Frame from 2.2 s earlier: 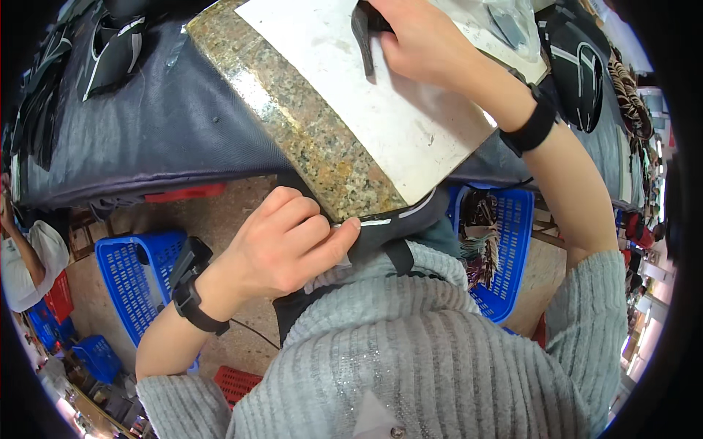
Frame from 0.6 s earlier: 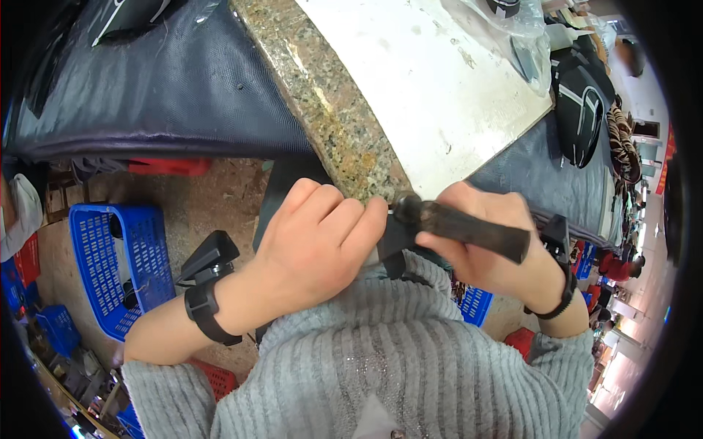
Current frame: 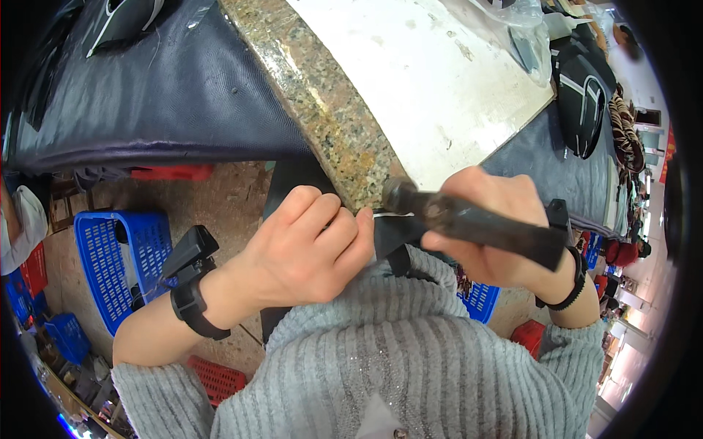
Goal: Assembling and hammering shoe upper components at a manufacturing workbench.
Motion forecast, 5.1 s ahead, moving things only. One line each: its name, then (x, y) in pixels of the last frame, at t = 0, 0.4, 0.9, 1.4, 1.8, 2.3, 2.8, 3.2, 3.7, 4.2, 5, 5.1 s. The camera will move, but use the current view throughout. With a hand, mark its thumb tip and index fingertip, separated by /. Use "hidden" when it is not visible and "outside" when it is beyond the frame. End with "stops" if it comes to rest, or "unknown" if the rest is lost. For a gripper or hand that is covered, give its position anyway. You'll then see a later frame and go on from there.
wooden-handled cobbler's hammer: (478, 225) (462, 224) (466, 225) (485, 212) (460, 220) (480, 198) (468, 212) (461, 206) (457, 206) (471, 213) (476, 207) (489, 187)
black shoe upper with gray trim: (387, 234) (374, 240) (389, 224) (397, 221) (385, 228) (391, 222) (388, 225) (383, 228) (384, 232) (388, 218) stops
left hand: (344, 236)/(361, 216) (345, 228)/(355, 213) (367, 207)/(378, 188) (359, 231)/(380, 205) (360, 222)/(368, 189) (353, 227)/(364, 209) (358, 225)/(368, 206) (347, 231)/(363, 207) (347, 233)/(365, 211) (358, 208)/(357, 178) (362, 222)/(380, 197) (361, 223)/(380, 198)
right hand: (413, 243)/(443, 215) (414, 243)/(439, 214) (422, 233)/(455, 207) (426, 231)/(459, 198) (415, 231)/(445, 201) (423, 223)/(457, 190) (412, 231)/(444, 200) (415, 224)/(444, 191) (414, 229)/(434, 198) (430, 227)/(460, 205) (436, 225)/(460, 192) (441, 217)/(461, 179)

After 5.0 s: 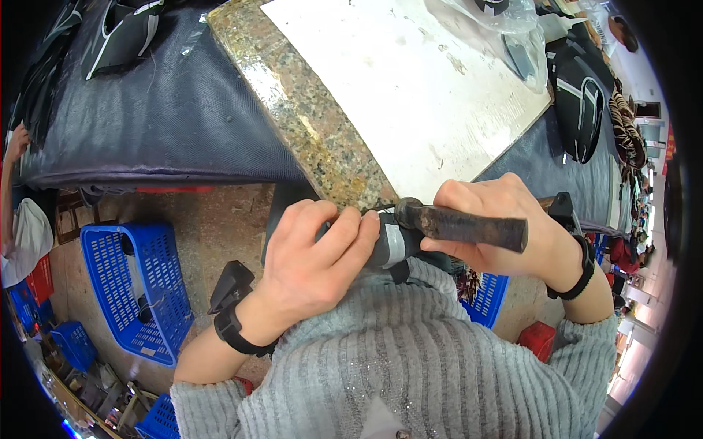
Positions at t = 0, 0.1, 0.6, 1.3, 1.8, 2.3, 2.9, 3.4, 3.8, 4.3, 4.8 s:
wooden-handled cobbler's hammer: (467, 226) (478, 208) (450, 223) (448, 216) (436, 215) (449, 232) (451, 236) (501, 144) (437, 72) (567, 121) (567, 121)
black shoe upper with gray trim: (387, 240) (385, 239) (371, 243) (376, 245) (372, 247) (371, 249) (373, 248) (377, 246) (270, 321) (321, 125) (371, 152)
left hand: (356, 241)/(373, 219) (355, 243)/(372, 219) (348, 245)/(354, 216) (346, 247)/(359, 222) (354, 244)/(349, 229) (352, 250)/(350, 240) (351, 247)/(349, 239) (349, 234)/(319, 206) (216, 313)/(214, 305) (294, 203)/(292, 162) (308, 91)/(329, 126)
right hand: (427, 244)/(450, 212) (430, 239)/(449, 201) (409, 238)/(436, 205) (403, 244)/(422, 201) (401, 243)/(413, 198) (389, 251)/(411, 203) (416, 250)/(440, 217) (448, 165)/(452, 147) (438, 86)/(439, 50) (402, 66)/(335, 70) (438, 8)/(398, 22)

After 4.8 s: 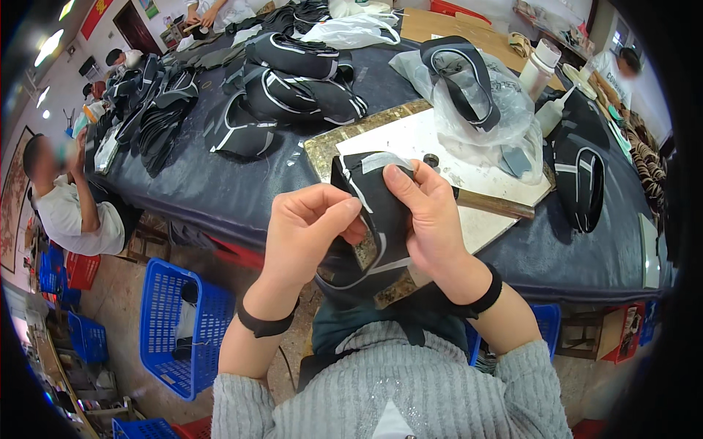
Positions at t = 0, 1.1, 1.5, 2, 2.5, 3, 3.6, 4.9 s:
black shoe upper with gray trim: (371, 225) (394, 254) (438, 218) (449, 195) (453, 186) (456, 183) (442, 196) (436, 202)
left hand: (347, 199)/(356, 214) (378, 195)/(381, 202) (386, 140)/(411, 131) (422, 163)/(432, 148) (418, 174)/(425, 166) (416, 179)/(416, 186) (429, 173)/(433, 175) (428, 183)/(428, 190)
right hand: (395, 162)/(386, 168) (409, 194)/(402, 201) (463, 142)/(422, 160) (462, 170)/(449, 154) (445, 194)/(443, 171) (448, 188)/(440, 172) (450, 186)/(436, 169) (444, 194)/(437, 176)

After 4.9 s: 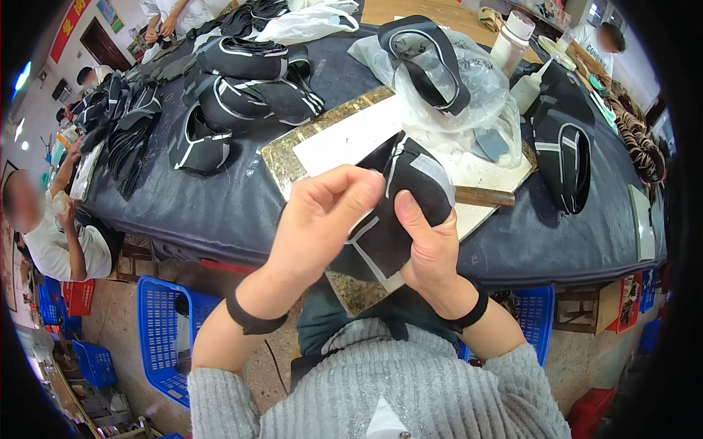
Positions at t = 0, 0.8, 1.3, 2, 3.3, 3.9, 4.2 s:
wooden-handled cobbler's hammer: (467, 195) (467, 195) (467, 195) (467, 195) (442, 284) (412, 211) (456, 158)
black shoe upper with gray trim: (393, 209) (345, 285) (346, 282) (250, 341) (358, 317) (282, 326) (170, 134)
left hand: (382, 189)/(384, 196) (358, 278)/(361, 278) (357, 272)/(360, 272) (261, 315)/(241, 325) (350, 296)/(332, 304) (271, 307)/(262, 300) (124, 178)/(115, 151)
right hand: (402, 199)/(394, 179) (386, 273)/(387, 267) (390, 260)/(389, 260) (321, 336)/(316, 314) (440, 298)/(444, 282) (398, 236)/(415, 223) (404, 158)/(396, 138)

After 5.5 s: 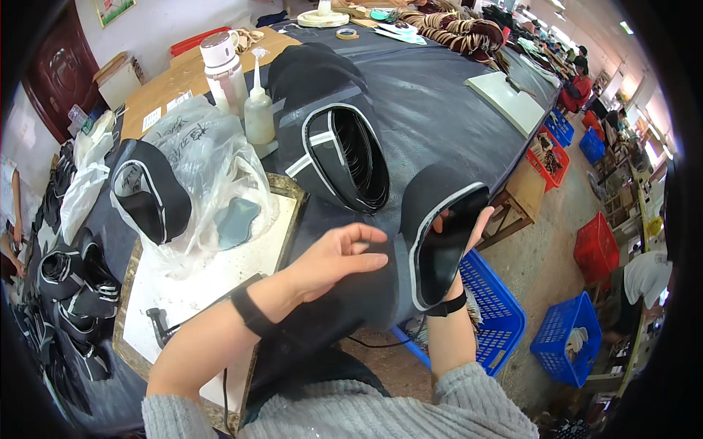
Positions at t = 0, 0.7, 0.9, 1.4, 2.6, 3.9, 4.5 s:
black shoe upper with gray trim: (439, 236) (336, 172) (340, 169) (330, 160) stops
black shoe upper with gray trim: (151, 192) (151, 192) (151, 192) (152, 194) (144, 329) (183, 316) (189, 323)
left hand: (379, 251)/(386, 241) (293, 123)/(283, 100) (318, 111)/(289, 85) (118, 213)/(101, 199) (159, 378)/(152, 370) (160, 380)/(160, 380) (147, 356)/(163, 375)
right hand: (494, 208)/(460, 193) (390, 207)/(392, 199) (389, 178)/(402, 160) (402, 149)/(417, 127) (135, 341)/(134, 333) (169, 377)/(156, 358) (168, 384)/(153, 362)

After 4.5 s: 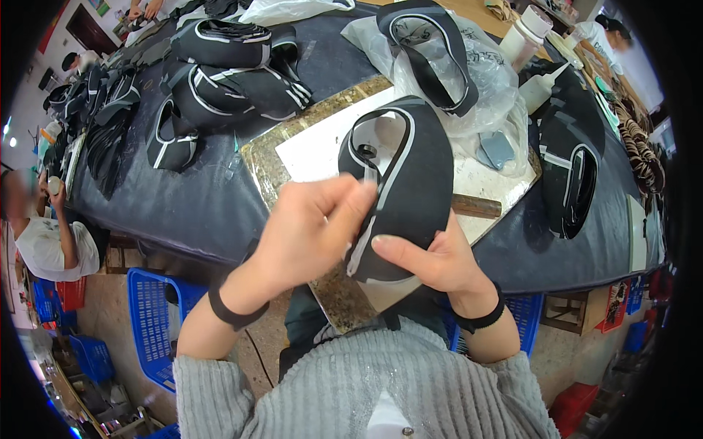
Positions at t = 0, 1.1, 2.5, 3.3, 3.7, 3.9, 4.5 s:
black shoe upper with gray trim: (401, 192) (453, 167) (283, 229) (359, 303) (365, 312) (371, 316) (379, 321)
left hand: (361, 192)/(354, 226) (435, 184)/(431, 167) (195, 292)/(195, 258) (338, 301)/(336, 294) (337, 308)/(343, 300) (336, 313)/(347, 304) (334, 320)/(350, 302)
right hand: (382, 243)/(380, 205) (513, 176)/(497, 149) (405, 350)/(381, 318) (381, 296)/(382, 289) (381, 297)/(371, 296) (384, 302)/(370, 298) (389, 303)/(372, 300)

